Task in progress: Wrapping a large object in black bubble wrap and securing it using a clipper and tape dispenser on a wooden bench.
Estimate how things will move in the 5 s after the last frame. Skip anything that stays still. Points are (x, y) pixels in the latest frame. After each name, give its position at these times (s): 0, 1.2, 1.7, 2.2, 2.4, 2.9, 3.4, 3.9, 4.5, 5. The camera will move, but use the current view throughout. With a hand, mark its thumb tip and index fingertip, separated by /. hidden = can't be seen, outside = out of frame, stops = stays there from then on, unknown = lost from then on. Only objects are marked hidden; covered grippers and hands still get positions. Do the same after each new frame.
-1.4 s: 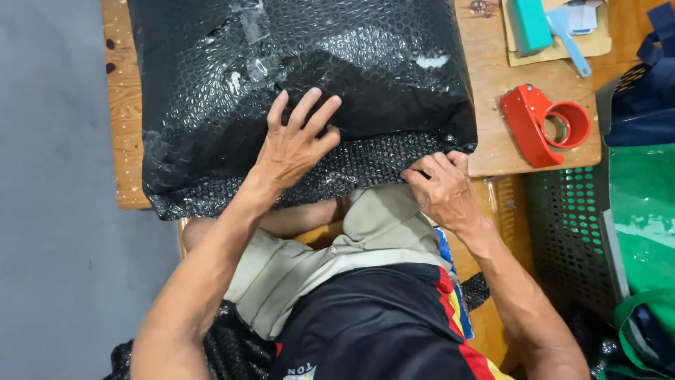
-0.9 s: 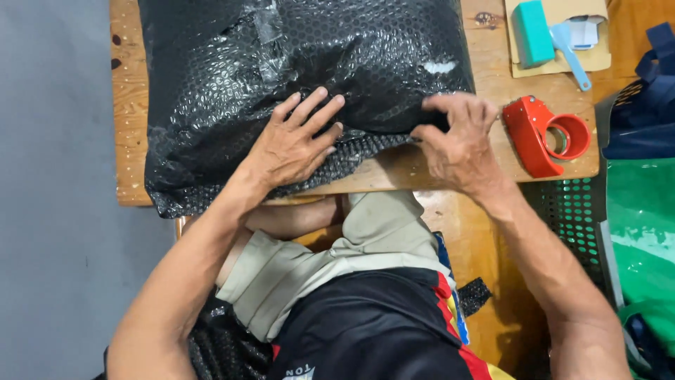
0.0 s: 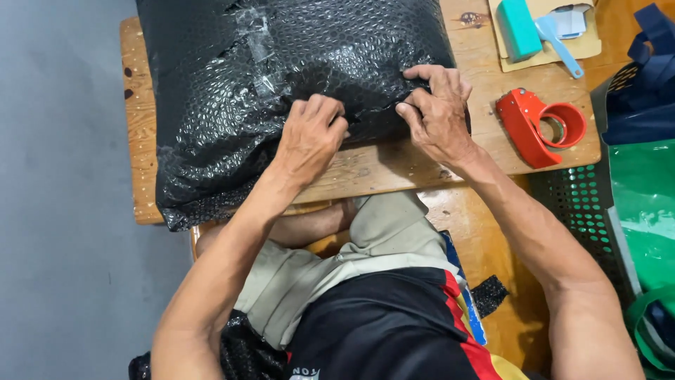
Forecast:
black bubble-wrapped package: (295, 79) (307, 73) (313, 72) (300, 84) (297, 84) (288, 70) (288, 69) (285, 75) (289, 72) (281, 67)
clear tape strip: hidden hidden (502, 191) (480, 188) (420, 182) (364, 152) (383, 113) (385, 103) (388, 91) (349, 156)
left hand: (346, 130)/(341, 126) (346, 125)/(376, 120) (340, 122)/(374, 115) (352, 131)/(374, 117) (348, 133)/(363, 101) (345, 131)/(348, 105) (348, 137)/(348, 125) (341, 134)/(341, 115) (325, 148)/(323, 135) (320, 134)/(323, 132)
right hand: (401, 105)/(408, 110) (510, 208)/(507, 204) (508, 194)/(503, 193) (492, 186)/(512, 180) (424, 185)/(476, 145) (373, 155)/(382, 132) (395, 111)/(418, 77) (351, 148)/(380, 131) (359, 118)/(406, 88) (361, 153)/(405, 110)

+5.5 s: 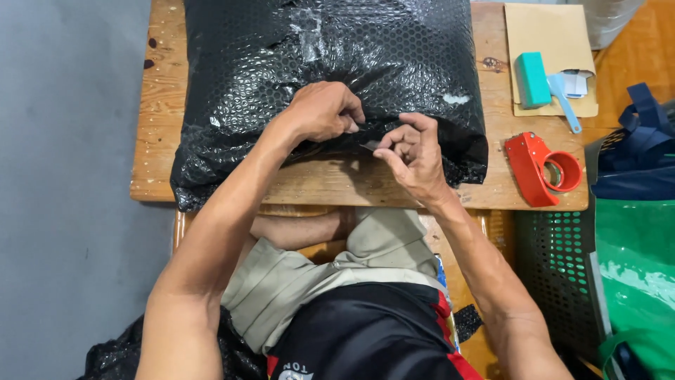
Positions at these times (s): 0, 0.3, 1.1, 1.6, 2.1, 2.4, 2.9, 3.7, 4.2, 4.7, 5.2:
clear tape strip: (370, 146) (365, 136) (369, 122) (368, 120) (368, 118) (372, 109) (369, 118) (363, 128) stops
left hand: (355, 128)/(359, 125) (356, 127)/(360, 125) (354, 136)/(354, 111) (355, 134)/(358, 107) (360, 122)/(356, 97) (361, 103)/(353, 96) (360, 120)/(354, 98) (361, 118)/(356, 97) (331, 111)/(342, 98) (287, 145)/(295, 135) (295, 145)/(291, 128)
right hand: (379, 149)/(404, 113) (376, 141)/(400, 101) (373, 129)/(402, 99) (376, 122)/(401, 96) (374, 106)/(406, 80) (379, 107)/(411, 77) (373, 103)/(404, 80) (371, 130)/(402, 80) (380, 128)/(398, 81) (313, 152)/(315, 141) (306, 147)/(308, 154)

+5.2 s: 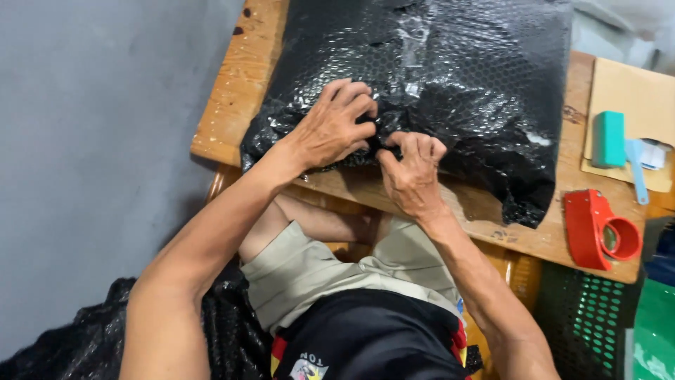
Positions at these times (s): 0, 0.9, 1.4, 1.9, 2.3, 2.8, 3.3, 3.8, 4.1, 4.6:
black bubble-wrapped package: (422, 74) (409, 74) (407, 74) (414, 76) (430, 73) (418, 128) stops
red tape dispenser: (597, 230) (597, 230) (597, 230) (597, 230) (597, 230) (607, 234) (574, 272) (427, 274) (410, 272) (390, 275)
left hand: (367, 145)/(372, 129) (369, 131)/(359, 136) (368, 143)/(357, 137) (360, 137)/(367, 83) (368, 140)/(346, 86) (370, 136)/(343, 84) (365, 138)/(339, 83) (344, 132)/(325, 106) (376, 226)/(382, 202) (385, 233)/(375, 208)
right hand: (382, 151)/(381, 158) (377, 153)/(377, 161) (379, 143)/(376, 149) (375, 131)/(409, 91) (385, 131)/(405, 98) (585, 247)/(621, 244) (569, 280)/(575, 299) (428, 297)/(426, 281) (407, 289)/(410, 284) (388, 292)/(396, 291)

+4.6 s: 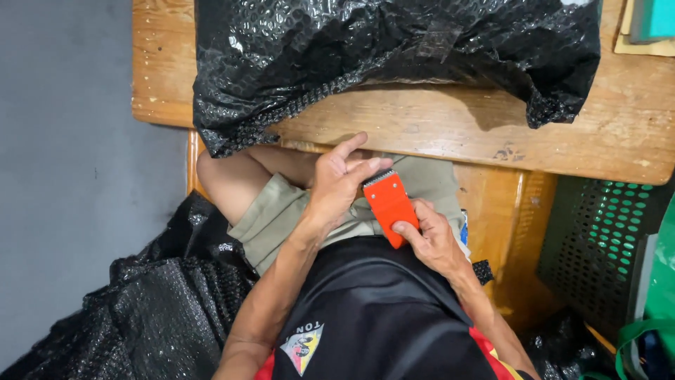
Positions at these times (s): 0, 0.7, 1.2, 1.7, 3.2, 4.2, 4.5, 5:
black bubble-wrapped package: (390, 38) (390, 38) (390, 38) (390, 38) (390, 38) outside outside outside
red tape dispenser: (390, 207) (393, 211) (396, 210) (398, 203) (639, 128) stops
clear tape strip: hidden hidden hidden (379, 167) (450, 172) (456, 157) (411, 123) (347, 74)
left hand: (378, 164)/(364, 134) (372, 160)/(359, 134) (372, 160)/(359, 132) (384, 168)/(368, 128) (364, 203)/(426, 131) (333, 86)/(327, 75) (333, 75)/(318, 68) (324, 62)/(319, 68)
right hand: (389, 226)/(398, 222) (385, 249)/(403, 228) (385, 245)/(404, 230) (386, 236)/(405, 223) (473, 174)/(478, 153) (459, 177)/(538, 139) (407, 135)/(457, 80) (361, 80)/(390, 12)

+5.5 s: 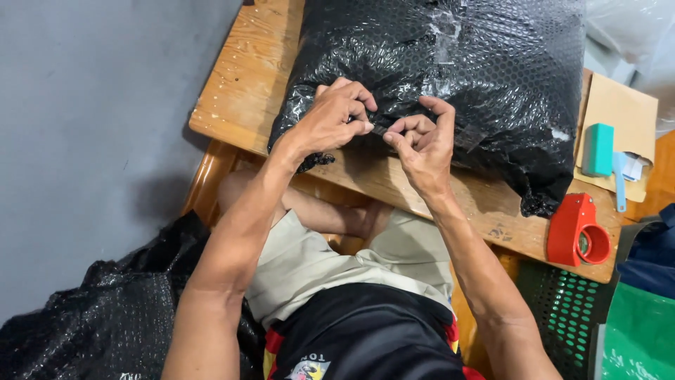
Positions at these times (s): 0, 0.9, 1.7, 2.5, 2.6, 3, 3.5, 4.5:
black bubble-wrapped package: (438, 65) (438, 65) (440, 59) (438, 59) (438, 60) (439, 68) (432, 79) (425, 74)
clear tape strip: (379, 129) (379, 122) (382, 121) (367, 117) (371, 120) (360, 130) stops
left hand: (369, 129)/(361, 134) (368, 134)/(358, 136) (374, 115)/(354, 104) (363, 107)/(355, 102) (366, 113)/(356, 105) (338, 118)/(324, 114) (280, 162)/(275, 157) (261, 149)/(249, 149)
right hand: (389, 134)/(426, 98) (374, 122)/(420, 95) (388, 116)/(411, 90) (372, 130)/(400, 94) (378, 132)/(403, 93) (364, 123)/(400, 81) (328, 139)/(339, 126) (288, 104)/(290, 104)

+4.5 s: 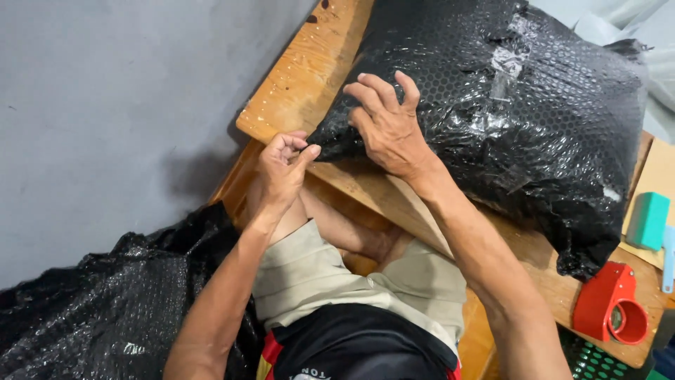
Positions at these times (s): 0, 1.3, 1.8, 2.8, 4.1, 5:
black bubble-wrapped package: (496, 111) (497, 123) (480, 118) (492, 128) (516, 146) (516, 146)
left hand: (315, 152)/(304, 150) (337, 150)/(322, 131) (333, 141)/(317, 135) (322, 144)/(311, 138) (447, 288)/(455, 263) (392, 244)/(374, 242)
right hand: (353, 115)/(355, 116) (480, 306)/(476, 315) (501, 345)/(501, 351) (483, 308)/(490, 296) (505, 293)/(441, 267) (564, 333)/(554, 336)

